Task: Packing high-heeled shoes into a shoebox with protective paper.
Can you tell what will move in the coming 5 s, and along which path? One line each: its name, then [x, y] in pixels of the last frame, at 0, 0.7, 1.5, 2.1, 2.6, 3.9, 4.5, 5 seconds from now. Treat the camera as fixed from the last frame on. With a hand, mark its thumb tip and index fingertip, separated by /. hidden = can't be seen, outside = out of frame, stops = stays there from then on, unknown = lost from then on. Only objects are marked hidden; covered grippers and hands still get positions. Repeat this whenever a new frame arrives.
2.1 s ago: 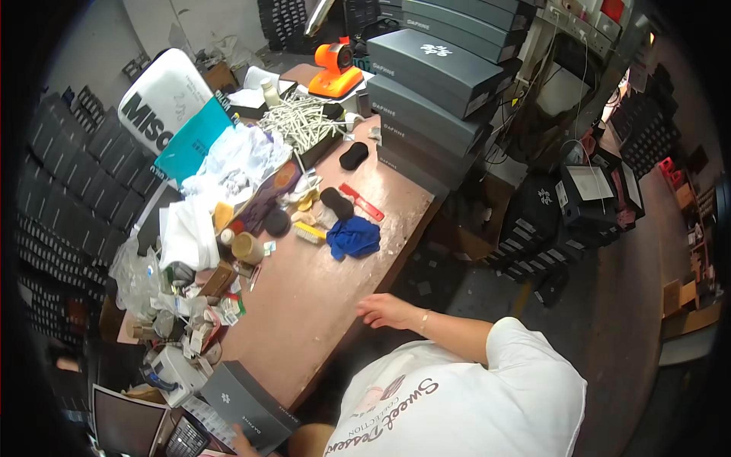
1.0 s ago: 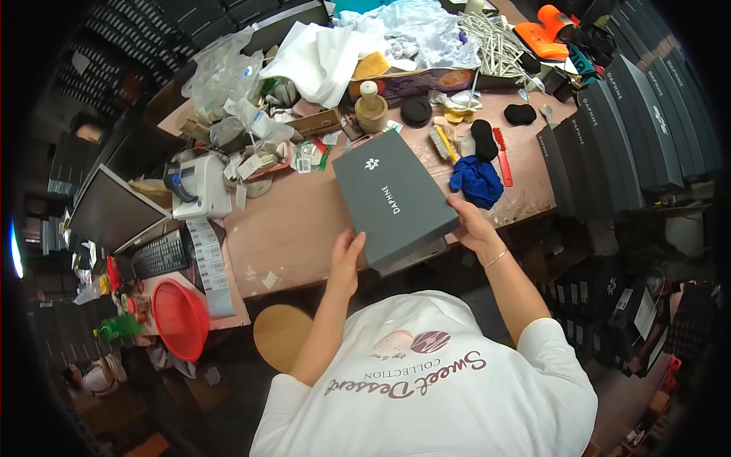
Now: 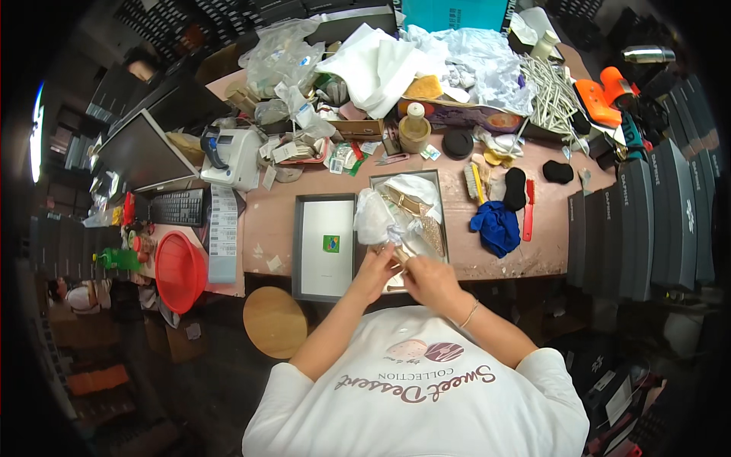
gold glitter high-heeled shoe: [391, 239] [348, 239] [328, 241] stops
gold glitter high-heeled shoe: [409, 205] [409, 205] [443, 217] [410, 235] [409, 210] stops
white tissue wrapping: [372, 217] [442, 208] [444, 295] [467, 275] [462, 254] [464, 233] [434, 224] [476, 95]
white tissue wrapping: hidden hidden [427, 224] [464, 223] [434, 206] [410, 240] [426, 228] [478, 92]
left hand: [388, 242]/[394, 238] [334, 227]/[363, 238] [421, 209]/[425, 203] [402, 246]/[393, 223] [400, 219]/[403, 205] [381, 231]/[383, 221] [409, 223]/[405, 211] [416, 242]/[407, 220]
right hand: [406, 274]/[411, 267] [459, 204]/[454, 207] [447, 263]/[449, 255] [464, 230]/[459, 225] [453, 216]/[449, 210] [453, 186]/[443, 183] [446, 218]/[432, 199] [478, 97]/[480, 80]

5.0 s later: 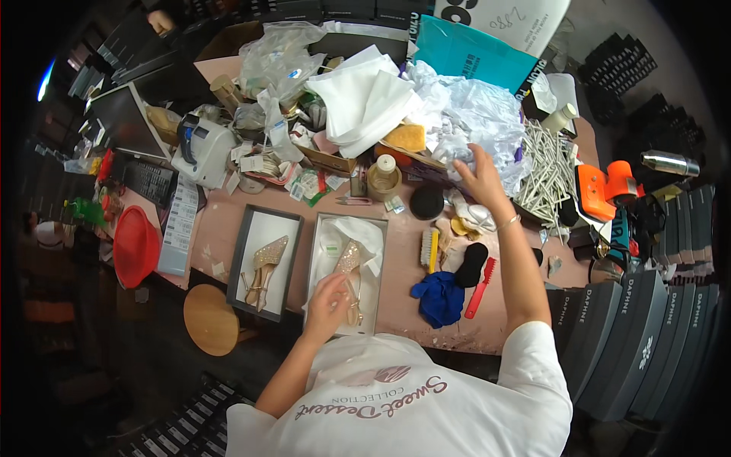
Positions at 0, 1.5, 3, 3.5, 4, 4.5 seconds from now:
gold glitter high-heeled shoe: [264, 268] [265, 259] [305, 355] [318, 331] [314, 340] [316, 333]
yellow cleaning pad: [405, 137] [408, 134] [350, 293] [443, 230] [321, 303] [322, 289]
left hand: [347, 298]/[344, 275] [269, 271]/[258, 255] [278, 344]/[306, 304] [305, 309]/[334, 300] [310, 301]/[335, 297] [313, 298]/[335, 297]
right hand: [461, 164]/[471, 145] [420, 146]/[422, 146] [347, 292]/[349, 282] [443, 232]/[445, 235] [342, 325]/[348, 309] [336, 305]/[333, 287]

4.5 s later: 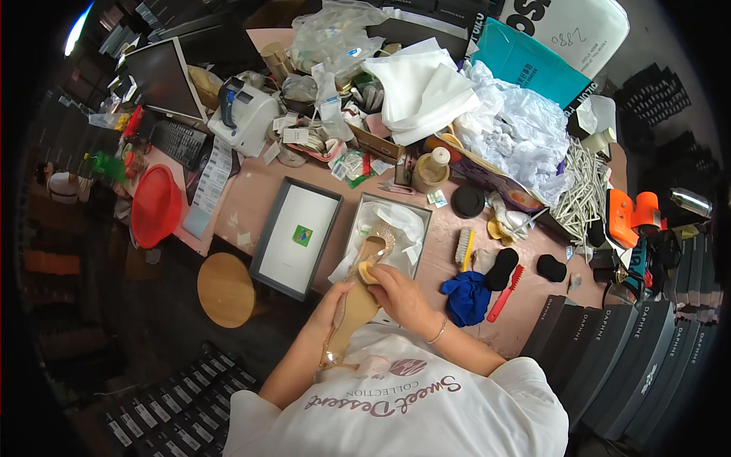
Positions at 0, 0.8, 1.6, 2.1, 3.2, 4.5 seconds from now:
gold glitter high-heeled shoe: [352, 316] [357, 303] [352, 323] [350, 320] [330, 322] [333, 319]
yellow cleaning pad: [368, 272] [444, 150] [479, 225] [454, 215] hidden hidden
clear bottle with white cap: [435, 165] [434, 164] [481, 182] [462, 173] [438, 166] [438, 166]
left hand: [349, 280]/[370, 281] [350, 277]/[371, 274] [346, 296]/[374, 294] [345, 294]/[367, 280] [320, 282]/[344, 276] [315, 288]/[340, 276]
right hand: [373, 290]/[374, 271] [436, 165]/[438, 142] [493, 217]/[486, 212] [469, 205]/[460, 199] [337, 311]/[344, 304] [329, 322]/[330, 317]

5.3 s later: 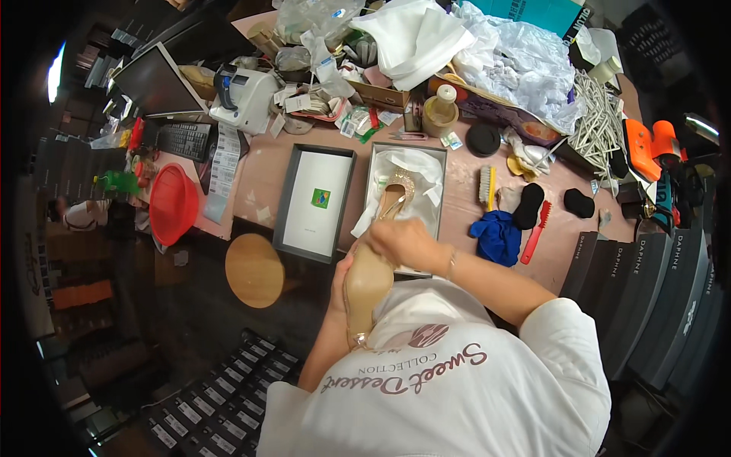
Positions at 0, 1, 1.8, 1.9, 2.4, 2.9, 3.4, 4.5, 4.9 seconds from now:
gold glitter high-heeled shoe: [367, 286] [365, 279] [385, 269] [387, 270] [373, 286] [364, 278] [327, 204] [313, 194] [313, 194]
gold glitter high-heeled shoe: [393, 203] [393, 203] [393, 203] [393, 203] [393, 203] [393, 203] [393, 203] [380, 275] [374, 281]
yellow cleaning pad: hidden hidden hidden hidden hidden hidden [436, 196] [399, 215] hidden
left hand: [349, 255]/[373, 234] [349, 248]/[374, 234] [360, 239]/[379, 223] [364, 238]/[380, 223] [347, 244]/[357, 221] [342, 245]/[365, 230] [338, 191]/[331, 172] [362, 234]/[394, 229] [353, 248]/[382, 241]
right hand: [387, 298]/[387, 291] [375, 298]/[379, 289] [369, 264]/[369, 260] [367, 244]/[372, 243] [351, 236]/[353, 234] [372, 279]/[371, 276] [422, 174]/[421, 183] [381, 196]/[387, 201] [371, 281]/[387, 276]

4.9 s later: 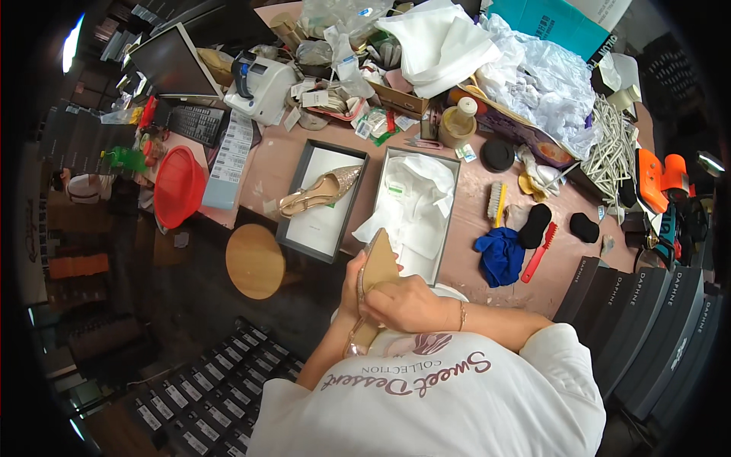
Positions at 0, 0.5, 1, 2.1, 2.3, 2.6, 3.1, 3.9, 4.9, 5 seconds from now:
gold glitter high-heeled shoe: [375, 286] [368, 282] [367, 288] [366, 291] [365, 281] stops
yellow cleaning pad: hidden hidden hidden hidden [403, 227] [423, 271] hidden hidden [365, 290] [371, 285]
left hand: [357, 251]/[386, 246] [348, 251]/[381, 249] [351, 252]/[379, 241] [342, 249]/[378, 244] [346, 242]/[377, 227] [338, 244]/[366, 225] [348, 245]/[373, 231] [344, 238]/[370, 225] [346, 238]/[372, 228] [345, 241]/[371, 233]
right hand: [372, 286]/[388, 283] [354, 279]/[356, 270] [375, 300]/[379, 294] [355, 246]/[360, 240] [386, 196]/[393, 199] [405, 244]/[411, 246] [368, 263]/[375, 258] [359, 280]/[364, 274] [376, 286]/[382, 280] [375, 281]/[378, 273]

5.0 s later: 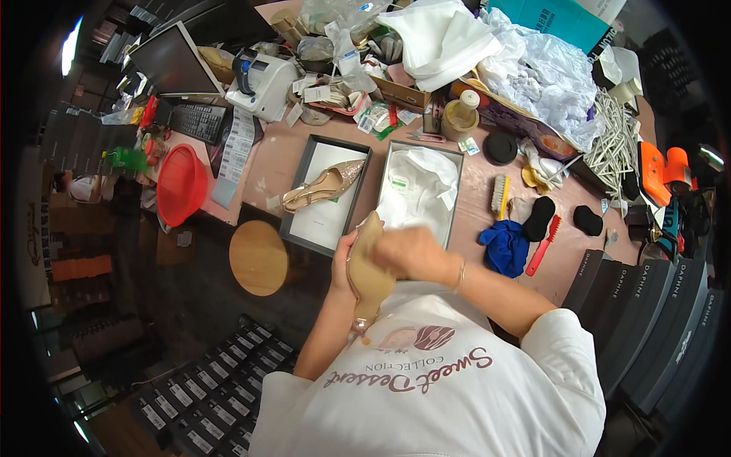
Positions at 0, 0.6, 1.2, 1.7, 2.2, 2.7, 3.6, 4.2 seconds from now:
gold glitter high-heeled shoe: [324, 185] [324, 185] [324, 185] [324, 185] [324, 185] [332, 181] [392, 250] [392, 240]
gold glitter high-heeled shoe: [370, 272] [370, 276] [368, 245] [394, 242] [408, 202] stops
yellow cleaning pad: [376, 277] [408, 245] [435, 217] [409, 210] [460, 185] [462, 209] [457, 194] [453, 185]
left hand: [350, 234]/[377, 225] [354, 236]/[379, 228] [349, 201]/[378, 192] [371, 198]/[397, 189] [375, 186]/[368, 160] [336, 206]/[341, 188] [400, 286]/[403, 281] [396, 282]/[397, 273]
right hand: [381, 273]/[383, 265] [375, 257]/[376, 250] [417, 191]/[421, 203] [394, 206]/[408, 203] [448, 157]/[455, 160] [445, 180]/[452, 189] [399, 269]/[403, 262] [446, 167]/[453, 160]

